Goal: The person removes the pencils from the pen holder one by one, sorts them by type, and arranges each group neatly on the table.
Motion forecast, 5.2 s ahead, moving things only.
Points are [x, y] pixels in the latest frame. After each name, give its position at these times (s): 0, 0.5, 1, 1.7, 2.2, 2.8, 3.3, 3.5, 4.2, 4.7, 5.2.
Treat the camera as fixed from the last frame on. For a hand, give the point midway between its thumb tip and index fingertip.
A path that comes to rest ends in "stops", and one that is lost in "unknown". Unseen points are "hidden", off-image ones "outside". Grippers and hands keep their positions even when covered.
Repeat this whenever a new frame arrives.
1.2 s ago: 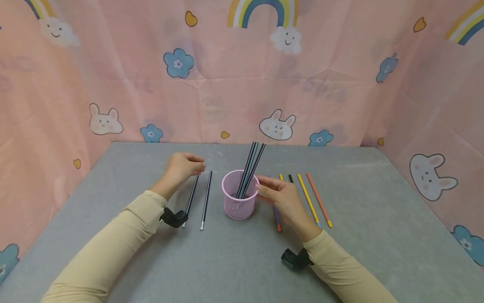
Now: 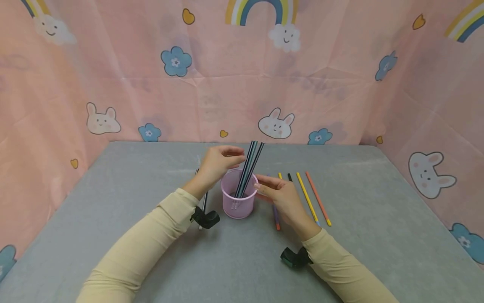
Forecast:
dark striped pencil with white eraser: [244, 171] [244, 171] [243, 172] [241, 167] [239, 160] [234, 152] [226, 144] [219, 142] [200, 150] [193, 165] [182, 179]
left hand: [252, 155] [256, 155] [257, 155] [253, 149] [250, 140] [244, 131] [235, 122] [227, 119] [210, 127] [205, 140] [198, 156]

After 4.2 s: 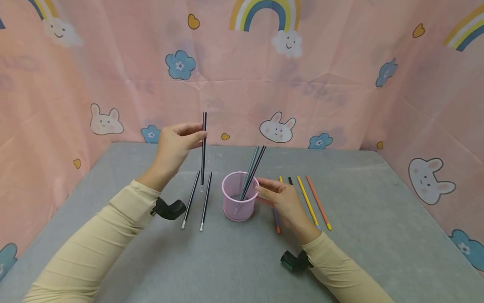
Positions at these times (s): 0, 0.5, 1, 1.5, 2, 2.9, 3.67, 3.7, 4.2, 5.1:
dark striped pencil with white eraser: [203, 151] [196, 167] [185, 181] [179, 191] [178, 195] [178, 195] [181, 188] stops
left hand: [213, 130] [208, 142] [200, 158] [194, 170] [193, 174] [192, 178] [213, 165] [215, 165] [240, 162] [259, 155]

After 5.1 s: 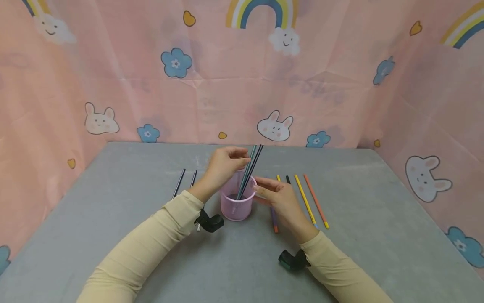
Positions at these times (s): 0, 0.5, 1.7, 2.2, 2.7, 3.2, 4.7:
teal pencil: [246, 173] [246, 173] [226, 149] [191, 141] [176, 160] [168, 178] [160, 191]
left hand: [256, 154] [258, 157] [234, 127] [198, 120] [189, 137] [187, 153] [177, 173]

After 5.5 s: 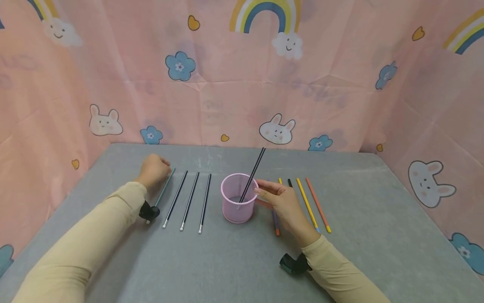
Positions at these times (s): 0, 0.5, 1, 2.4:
left hand: [179, 168] [217, 159] [247, 160] [265, 164]

